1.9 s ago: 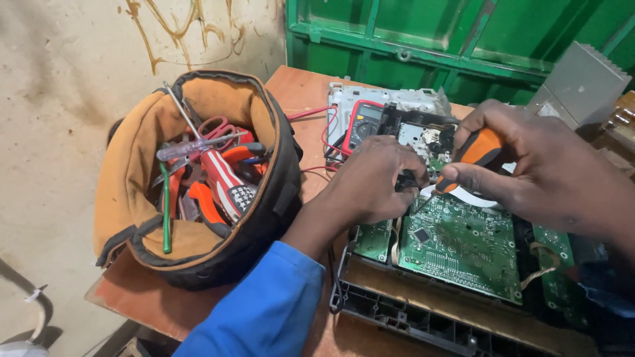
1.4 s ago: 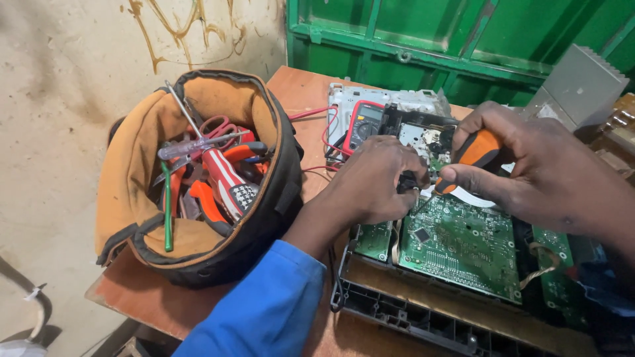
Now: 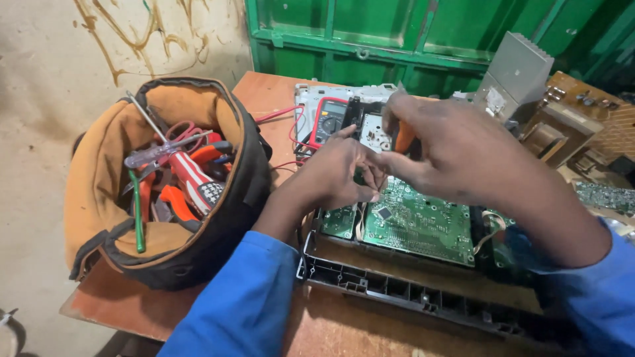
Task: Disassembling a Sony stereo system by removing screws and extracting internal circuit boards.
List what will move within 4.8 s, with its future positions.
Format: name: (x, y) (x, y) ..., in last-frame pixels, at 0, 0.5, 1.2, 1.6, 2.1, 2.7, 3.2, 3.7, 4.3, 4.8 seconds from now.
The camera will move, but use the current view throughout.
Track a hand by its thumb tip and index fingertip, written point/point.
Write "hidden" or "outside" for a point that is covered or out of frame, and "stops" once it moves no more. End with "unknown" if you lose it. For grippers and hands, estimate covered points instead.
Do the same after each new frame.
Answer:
orange and black screwdriver: (401, 145) (401, 149) (406, 152) (417, 142) (413, 149) (424, 142) (419, 142) (420, 148) stops
left hand: (376, 197)/(374, 192) (373, 196)/(378, 193) (371, 194)/(376, 198) (379, 198)/(378, 197) (385, 200)/(383, 200) (385, 202)/(383, 201) (382, 203)/(383, 202) (381, 203)/(382, 199) stops
right hand: (378, 164)/(398, 141) (392, 165)/(395, 152) (405, 168)/(394, 157) (390, 152)/(414, 142) (396, 155)/(420, 144) (405, 154)/(421, 143) (399, 149)/(416, 149) (389, 165)/(414, 158) (418, 168)/(410, 147) (393, 170)/(415, 142)

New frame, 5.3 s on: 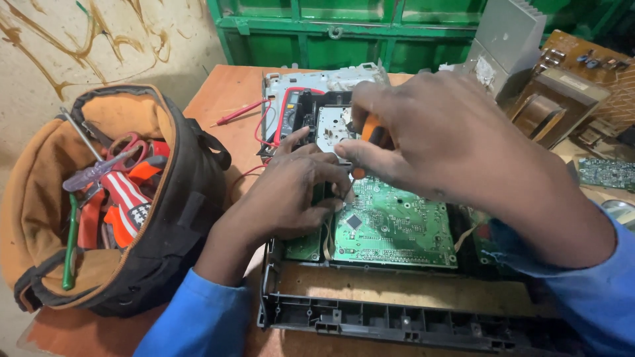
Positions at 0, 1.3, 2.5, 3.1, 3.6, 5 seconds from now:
orange and black screwdriver: (368, 139) (415, 123) outside outside outside outside
small round metal tin: (619, 212) (619, 212) (619, 212) outside (597, 211) outside
left hand: (331, 205)/(344, 203) (346, 187)/(343, 186) outside/(624, 201) (612, 226)/outside (556, 197)/(577, 213) (529, 175)/(537, 157)
right hand: (346, 152)/(378, 133) (396, 153)/(412, 124) outside outside outside outside

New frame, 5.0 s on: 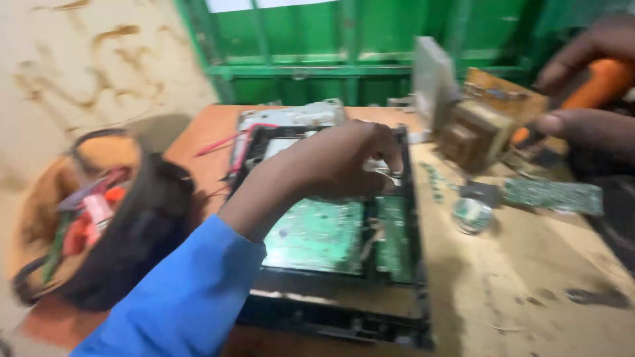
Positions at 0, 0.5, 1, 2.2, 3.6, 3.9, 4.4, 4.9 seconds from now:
orange and black screwdriver: (570, 101) (327, 175) (293, 178) (277, 203) (290, 181) (285, 185) (288, 185) (301, 191)
left hand: (386, 186)/(396, 172) (281, 198)/(282, 193) (272, 214)/(273, 202) (271, 221)/(276, 210) (279, 236)/(287, 238) (280, 229)/(284, 227) (279, 233)/(293, 236) (280, 230)/(287, 227)
right hand: (541, 130)/(549, 87) (313, 200)/(320, 177) (278, 201)/(286, 179) (264, 212)/(274, 207) (274, 209)/(289, 177) (271, 208)/(288, 186) (282, 199)/(289, 189) (277, 206)/(303, 185)

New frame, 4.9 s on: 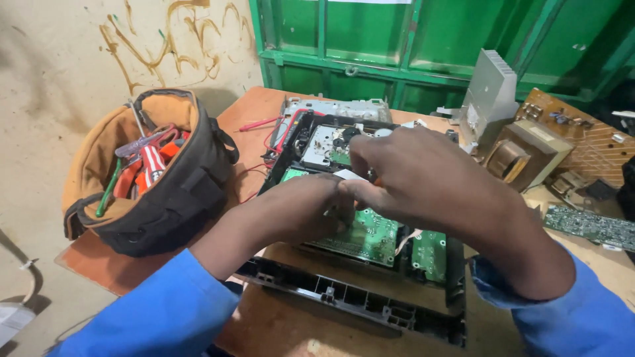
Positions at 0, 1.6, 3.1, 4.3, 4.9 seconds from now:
orange and black screwdriver: (371, 184) hidden (366, 149) (359, 145) (360, 146)
left hand: (333, 220)/(340, 219) (456, 206)/(452, 207) (301, 193)/(313, 190) (342, 192)/(344, 194) (340, 192)/(343, 193)

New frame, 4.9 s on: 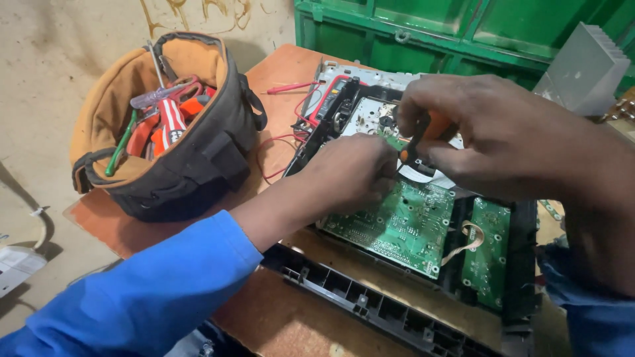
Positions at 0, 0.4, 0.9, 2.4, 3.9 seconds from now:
orange and black screwdriver: (425, 133) (424, 134) (424, 134) (434, 123) outside
left hand: (381, 182)/(383, 183) (374, 179)/(385, 185) (374, 179)/(391, 185) (379, 184)/(384, 186) (590, 237)/(597, 241)
right hand: (428, 150)/(417, 139) (418, 151)/(409, 142) (440, 147)/(409, 139) (396, 139)/(435, 125) outside

